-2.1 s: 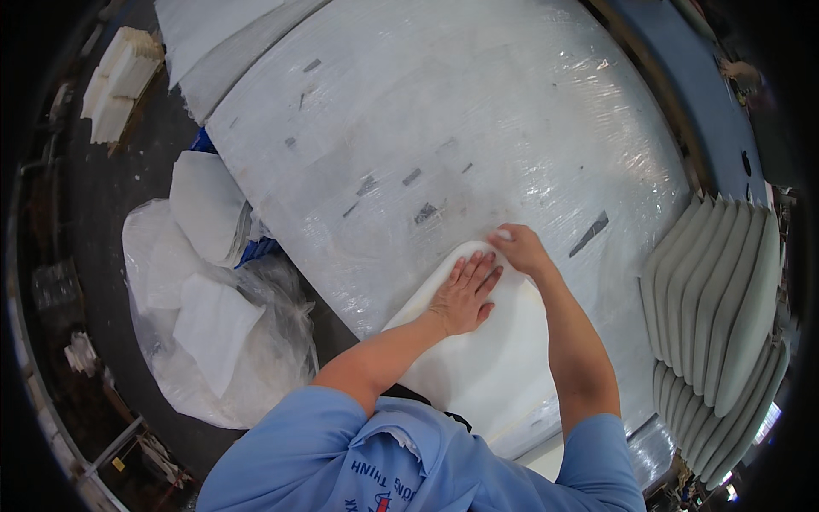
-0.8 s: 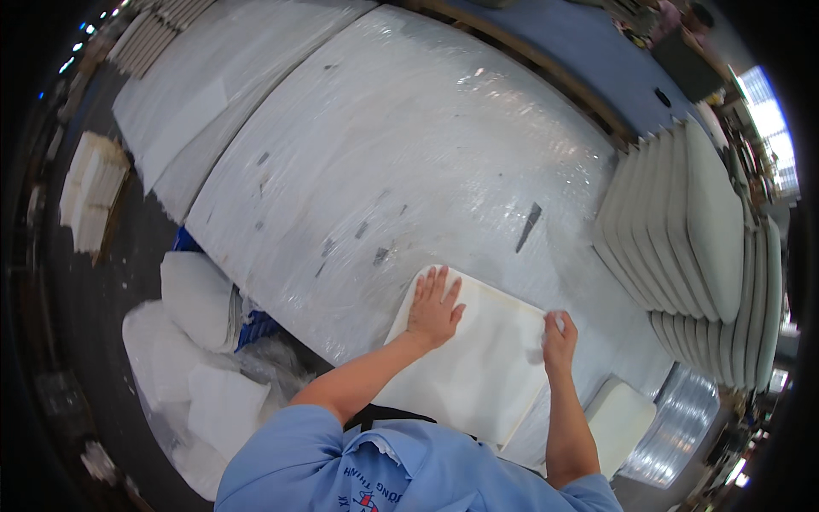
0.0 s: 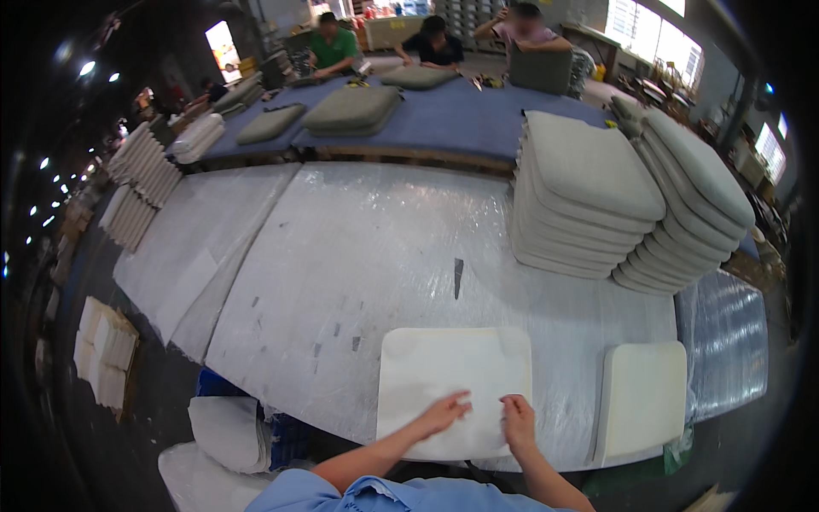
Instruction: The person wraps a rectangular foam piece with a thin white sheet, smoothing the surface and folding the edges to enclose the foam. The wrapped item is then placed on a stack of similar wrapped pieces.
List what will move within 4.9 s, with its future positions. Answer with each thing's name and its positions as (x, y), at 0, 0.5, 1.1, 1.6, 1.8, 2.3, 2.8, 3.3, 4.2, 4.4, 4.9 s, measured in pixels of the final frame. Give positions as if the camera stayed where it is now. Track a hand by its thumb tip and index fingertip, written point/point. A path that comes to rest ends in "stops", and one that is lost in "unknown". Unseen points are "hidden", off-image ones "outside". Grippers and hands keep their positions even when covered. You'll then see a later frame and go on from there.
small white batting scrap: (507, 412) (480, 469) (492, 483) (570, 489) (635, 465) hidden hidden hidden hidden hidden hidden
left hand: (470, 401)/(470, 395) (472, 462)/(480, 448) (492, 478)/(498, 477) (568, 490)/(573, 470) (594, 482)/(589, 464) outside outside outside outside outside outside
right hand: (507, 399)/(500, 405) (486, 478)/(483, 460) (492, 500)/(494, 477) (575, 498)/(580, 485) (636, 466)/(638, 461) (653, 443)/(654, 442) (676, 427)/(679, 424) (565, 483)/(567, 479) (275, 455)/(278, 456) (283, 492)/(287, 491) (256, 489)/(258, 487)

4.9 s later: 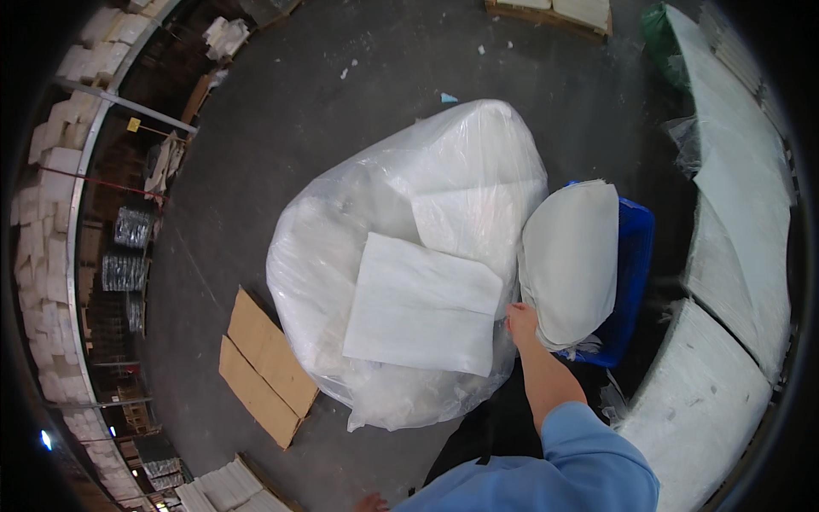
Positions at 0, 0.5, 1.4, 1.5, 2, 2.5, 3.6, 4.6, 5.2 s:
thin white batting sheet: (422, 305) (422, 297) (397, 291) (396, 292) (350, 339) (295, 374) (390, 255) stops
thin white batting sheet: hidden hidden hidden hidden (442, 298) (444, 310) (493, 473) outside outside
left hand: (384, 489)/(382, 481) (440, 496)/(426, 476) (439, 302)/(450, 314) (436, 303)/(447, 315) (277, 362)/(290, 349) (195, 369)/(206, 354) (467, 494)/(486, 481) outside outside
right hand: (505, 304)/(507, 306) (495, 282)/(500, 285) (447, 308)/(447, 301) (448, 306)/(448, 300) (496, 261)/(497, 263) (509, 261)/(507, 264) (484, 509)/(518, 488) outside outside

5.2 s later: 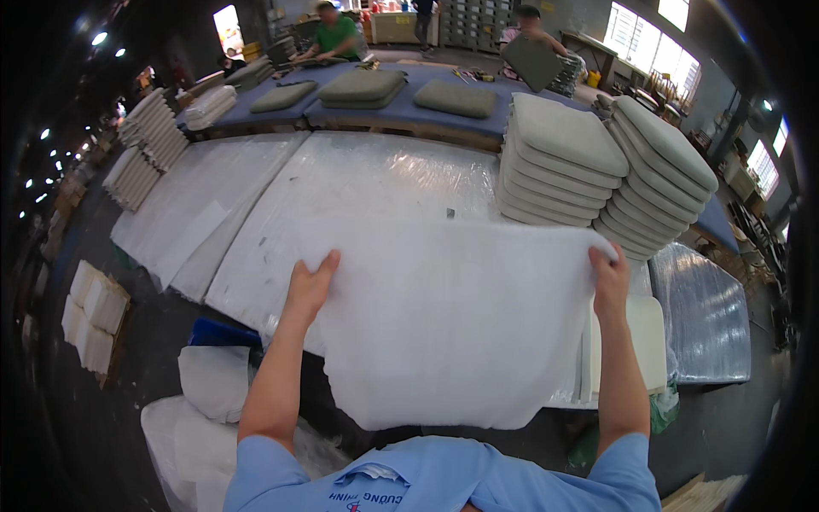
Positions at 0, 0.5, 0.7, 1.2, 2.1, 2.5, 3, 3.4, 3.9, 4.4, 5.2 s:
thin white batting sheet: (450, 320) (463, 287) (465, 285) (454, 302) (458, 313) (452, 316) stops
left hand: (335, 252)/(326, 262) (395, 209)/(391, 218) (403, 210)/(398, 216) (381, 316)/(367, 323) (370, 330)/(370, 338) (367, 342)/(366, 354) (373, 324)/(372, 340) (358, 326)/(362, 338) (354, 326)/(358, 339) (351, 315)/(357, 332) (358, 289)/(359, 304)
right hand: (593, 249)/(593, 244) (551, 205)/(562, 201) (546, 213)/(558, 207) (525, 342)/(535, 344) (535, 350)/(537, 354) (534, 352)/(537, 356) (532, 338)/(535, 355) (533, 340)/(535, 354) (537, 344)/(538, 358) (546, 334)/(535, 348) (536, 310)/(536, 323)

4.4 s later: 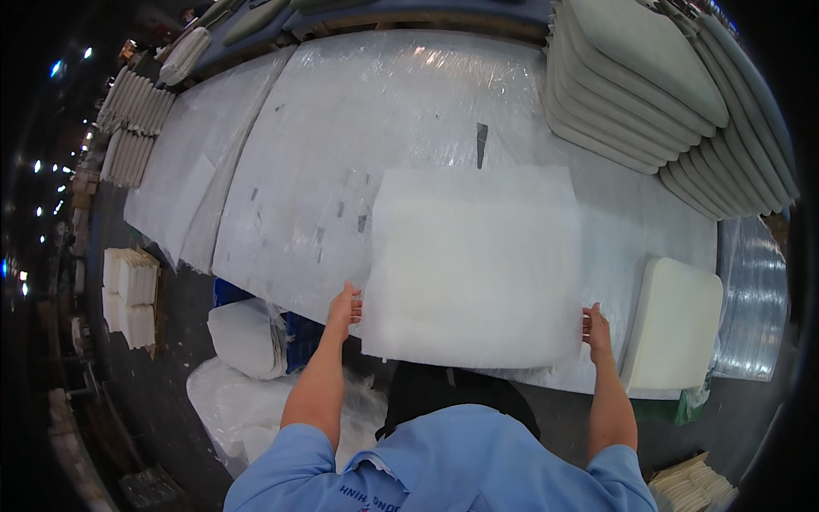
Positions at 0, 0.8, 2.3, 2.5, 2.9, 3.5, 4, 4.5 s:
left hand: (352, 280)/(364, 294) (356, 244)/(361, 261) (356, 218)/(361, 235) (355, 218)/(360, 234) (361, 203)/(374, 222) (370, 188)/(368, 200) (358, 208)/(367, 221) (367, 301)/(373, 304)
right hand: (591, 300)/(576, 309) (583, 266)/(580, 282) (583, 227)/(583, 245) (585, 229)/(584, 246) (581, 196)/(573, 223) (578, 194)/(580, 204) (589, 214)/(580, 227) (573, 308)/(574, 317)

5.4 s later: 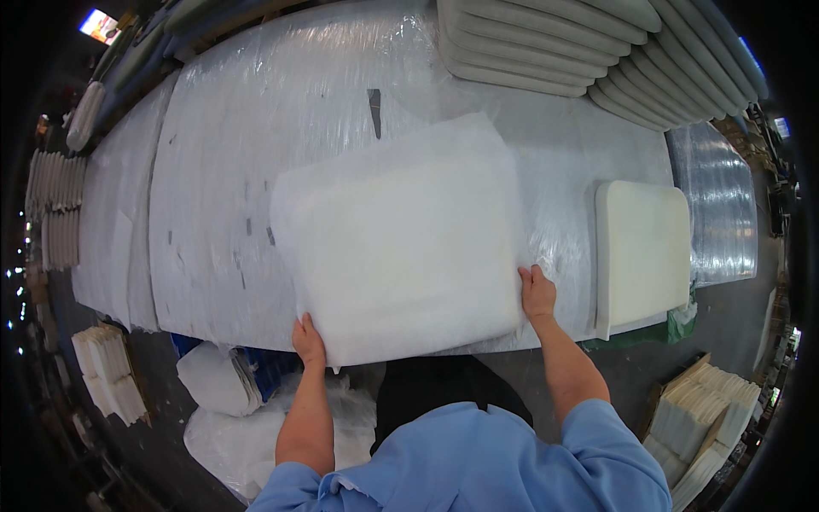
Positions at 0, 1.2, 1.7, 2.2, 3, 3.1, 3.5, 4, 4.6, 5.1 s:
left hand: (306, 310)/(308, 315) (314, 310)/(334, 310) (323, 309)/(339, 307) (312, 311)/(325, 319) (301, 250)/(303, 251) (298, 251)/(300, 252) (291, 252)/(291, 254) (292, 274)/(298, 277) (294, 251)/(318, 256) (306, 247)/(318, 262)
right hand: (521, 266)/(529, 276) (516, 260)/(495, 273) (521, 267)/(491, 277) (522, 278)/(512, 285) (503, 229)/(502, 230) (504, 228)/(505, 229) (510, 227)/(513, 228) (516, 231)/(513, 235) (509, 211)/(495, 232) (502, 215)/(503, 237)

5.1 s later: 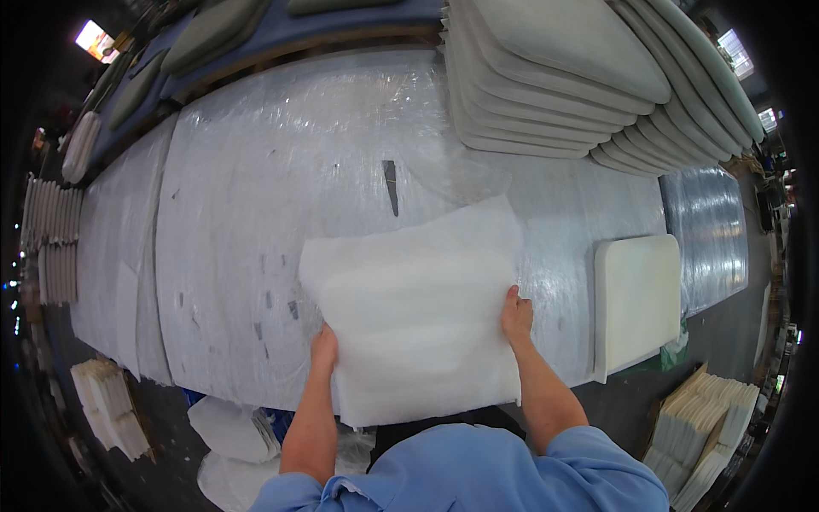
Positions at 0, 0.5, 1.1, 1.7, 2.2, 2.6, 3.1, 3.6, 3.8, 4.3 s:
rectangular white foam piece: (417, 334) (425, 334) (425, 334) (425, 333) (429, 333) (440, 343) (422, 395) (410, 418) (399, 405) (395, 403)
thin white batting sheet: (416, 320) (425, 319) (422, 319) (424, 318) (430, 325) (440, 329) (421, 372) (406, 419) (399, 422) (374, 430)
left hand: (327, 317)/(337, 329) (313, 272)/(317, 278) (296, 276)/(290, 278) (324, 285)/(328, 290) (331, 277)/(345, 283) (318, 279)/(332, 284) (244, 301)/(279, 289) (242, 375)/(261, 341) (323, 396)/(327, 372) (405, 411)/(416, 379)
right hand: (511, 284)/(510, 301) (515, 237)/(516, 241) (529, 241)/(531, 241) (516, 257)/(503, 276) (525, 254)/(509, 268) (566, 281)/(536, 277) (566, 388)/(554, 348) (529, 460)/(525, 414) (526, 463)/(523, 413) (501, 439)/(467, 413)

